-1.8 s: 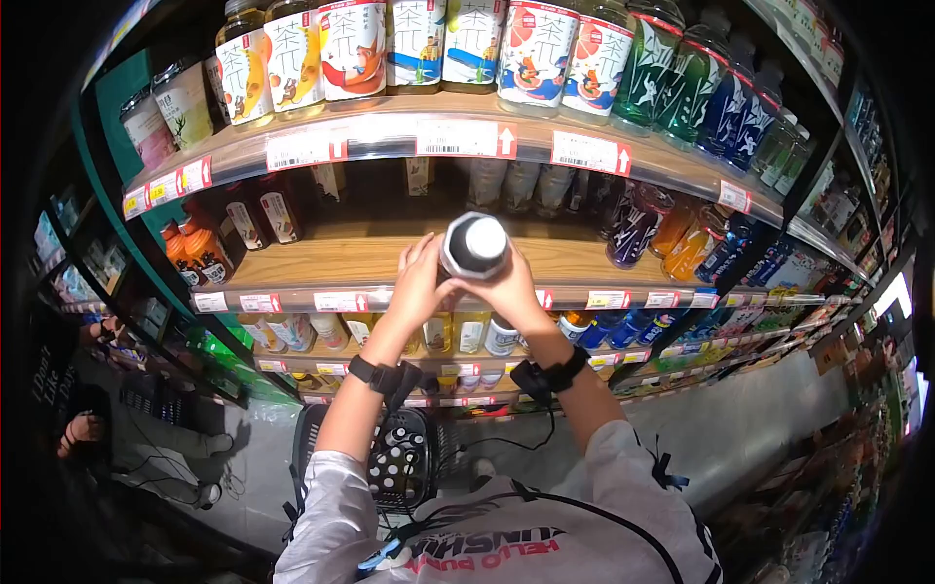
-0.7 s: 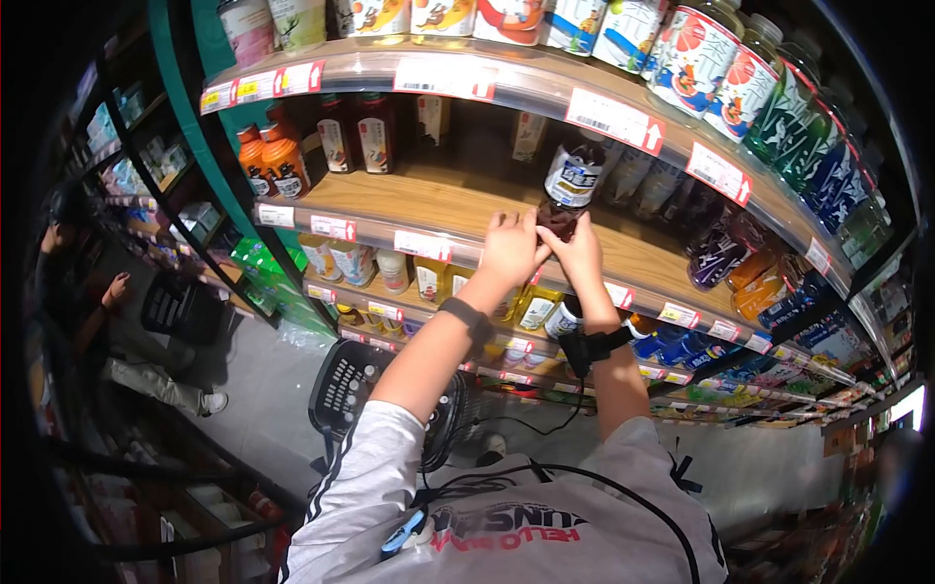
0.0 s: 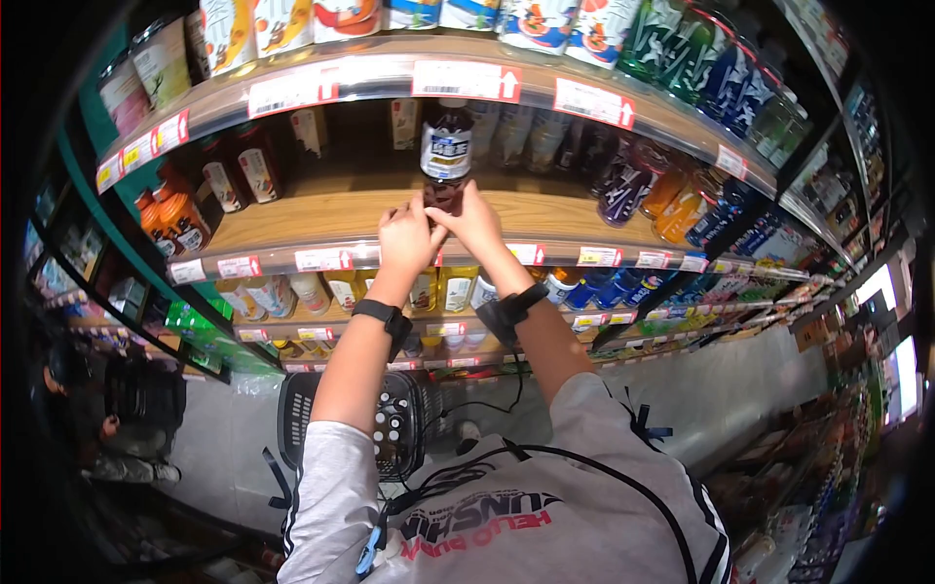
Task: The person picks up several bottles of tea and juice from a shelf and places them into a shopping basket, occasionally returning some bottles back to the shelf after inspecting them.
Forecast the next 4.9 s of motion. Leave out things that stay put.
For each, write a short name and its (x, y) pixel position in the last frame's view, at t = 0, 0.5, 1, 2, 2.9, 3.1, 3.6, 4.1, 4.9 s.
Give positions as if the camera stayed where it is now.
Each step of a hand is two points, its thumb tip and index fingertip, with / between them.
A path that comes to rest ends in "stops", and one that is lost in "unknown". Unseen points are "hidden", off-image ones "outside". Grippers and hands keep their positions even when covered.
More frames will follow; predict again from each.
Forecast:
left hand: (443, 220)/(418, 194) (443, 220)/(414, 193) (382, 265)/(367, 223) (386, 482)/(380, 462) (378, 495)/(370, 475) (379, 507)/(373, 500) (402, 538)/(407, 530) (546, 529)/(545, 519) (612, 467)/(608, 463)
right hand: (426, 214)/(458, 191) (428, 215)/(475, 185) (464, 377)/(466, 356) (512, 456)/(512, 444) (485, 468)/(483, 453) (492, 467)/(492, 449) (500, 467)/(502, 451) (555, 451)/(552, 432) (812, 462)/(821, 450)

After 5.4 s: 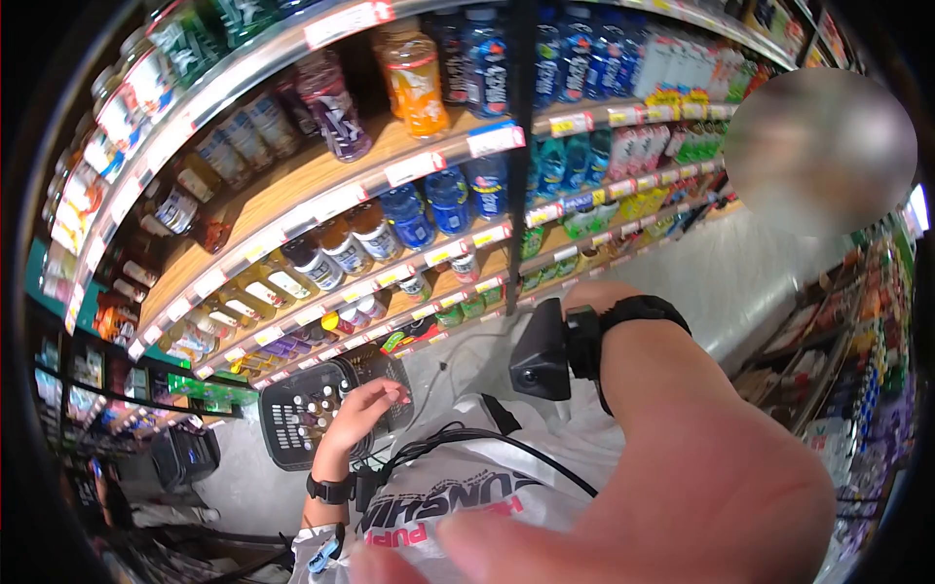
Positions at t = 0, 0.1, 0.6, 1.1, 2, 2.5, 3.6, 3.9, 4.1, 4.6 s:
dark oolong tea bottle: (183, 216) (183, 216) (183, 216) (186, 213) (201, 178) hidden hidden hidden hidden (201, 185)
purple sports drink bottle: hidden hidden hidden hidden hidden hidden (293, 420) (264, 416) (233, 401) (224, 335)
left hand: (396, 393)/(403, 394) (382, 387)/(391, 389) (231, 343)/(236, 338) (205, 245)/(192, 229) (215, 195)/(197, 185) (276, 403)/(277, 400) (299, 429)/(305, 428) (268, 437)/(275, 424) (233, 424)/(236, 419) (232, 387)/(224, 342)
right hand: outside (385, 575)/outside (122, 364)/(112, 367) (207, 245)/(217, 229) (214, 243)/(215, 232) (221, 290)/(224, 289) (295, 422)/(289, 420) (247, 405)/(239, 399) (215, 386)/(210, 374) (174, 314)/(183, 276)

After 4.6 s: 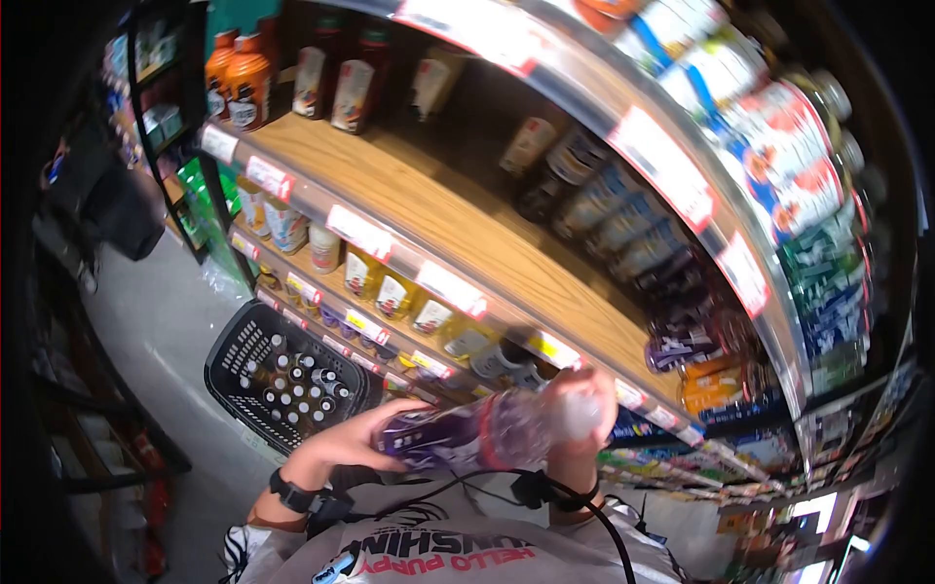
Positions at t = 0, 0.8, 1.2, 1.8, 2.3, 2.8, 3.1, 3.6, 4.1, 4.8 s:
purple sports drink bottle: (475, 432) (679, 408) (662, 304) (658, 290) (670, 279) (664, 288) stops
left hand: (402, 470)/(424, 396) (658, 407)/(693, 365) (655, 348)/(656, 306) (652, 309)/(648, 292) (649, 322)/(651, 296) (441, 452)/(432, 436) (407, 442)/(394, 420) (309, 444)/(302, 430) (293, 443)/(289, 438) (268, 380)/(272, 379)
right hand: (570, 457)/(570, 373) (674, 401)/(701, 374) (657, 326)/(691, 311) (652, 328)/(657, 315) (663, 324)/(650, 312) (631, 326)/(640, 312) (615, 335)/(618, 322) (620, 331)/(616, 320) (330, 441)/(331, 435) (278, 358)/(277, 347)

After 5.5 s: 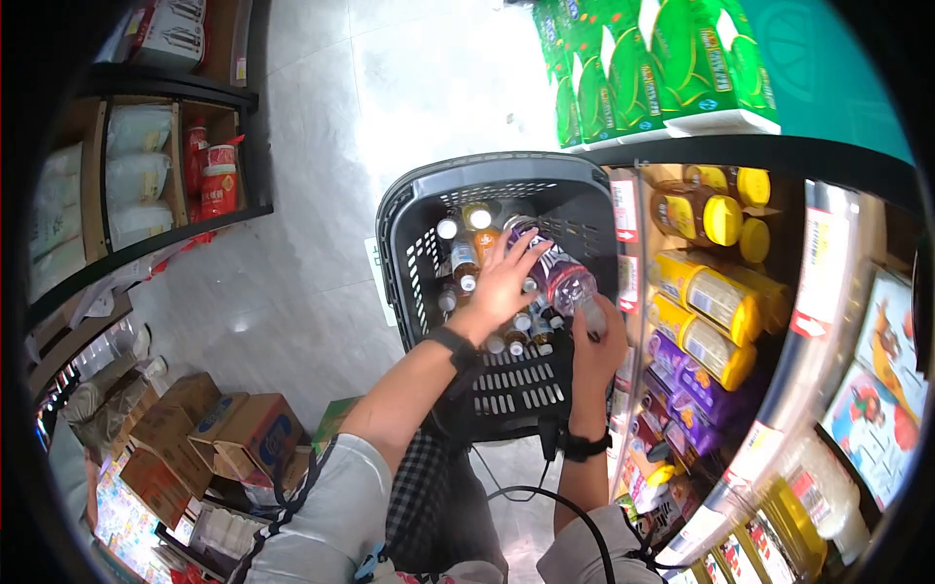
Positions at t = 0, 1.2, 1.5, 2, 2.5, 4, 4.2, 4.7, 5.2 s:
purple sports drink bottle: (549, 270) outside outside outside stops

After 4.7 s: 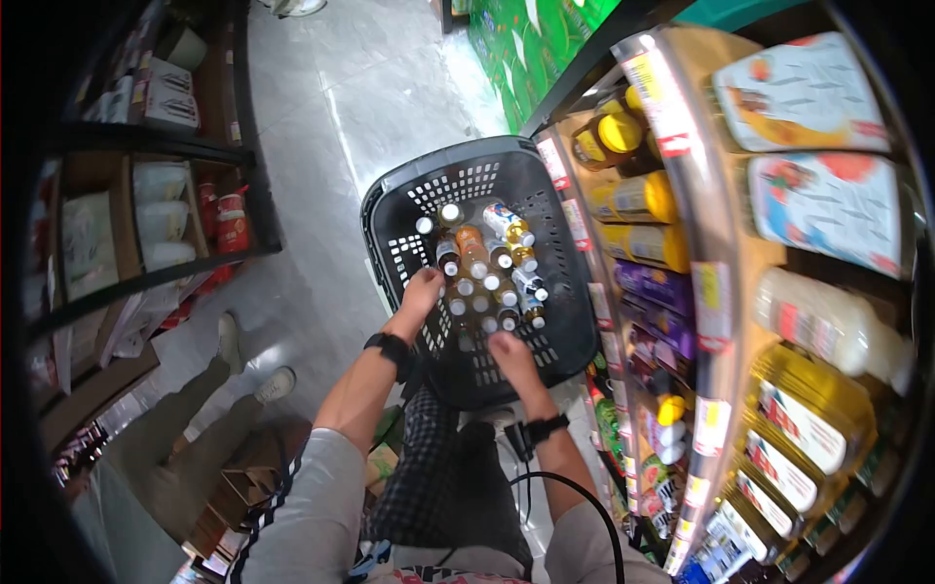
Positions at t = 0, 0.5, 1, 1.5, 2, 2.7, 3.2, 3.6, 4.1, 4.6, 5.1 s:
yellow tea bottle with green neck label: (450, 218) (446, 215) (481, 241) (592, 497) hidden hidden hidden hidden hidden hidden hidden
left hand: (440, 276)/(440, 276) (443, 210)/(445, 210) (471, 255)/(477, 220) (575, 582)/(622, 510) unknown
right hand: (489, 343)/(489, 339) (445, 220)/(449, 202) (482, 254)/(499, 243) (579, 523)/(633, 474) unknown

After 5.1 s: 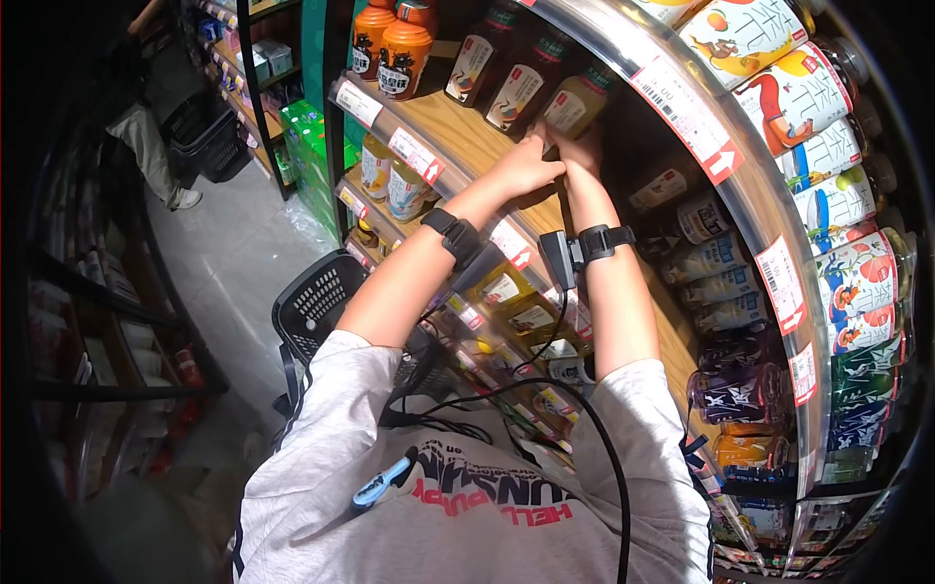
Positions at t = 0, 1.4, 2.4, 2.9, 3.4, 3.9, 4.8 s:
left hand: (563, 165)/(535, 117) (434, 420)/(433, 409) (262, 441)/(263, 425) (287, 467)/(284, 453) (294, 517)/(295, 509) (302, 548)/(296, 536) (310, 328)/(315, 336)
right hand: (542, 122)/(571, 111) (582, 318)/(603, 285) (579, 312)/(578, 279) (420, 485)/(417, 476) (379, 495)/(380, 487) (391, 477)/(383, 470) (306, 325)/(303, 316)

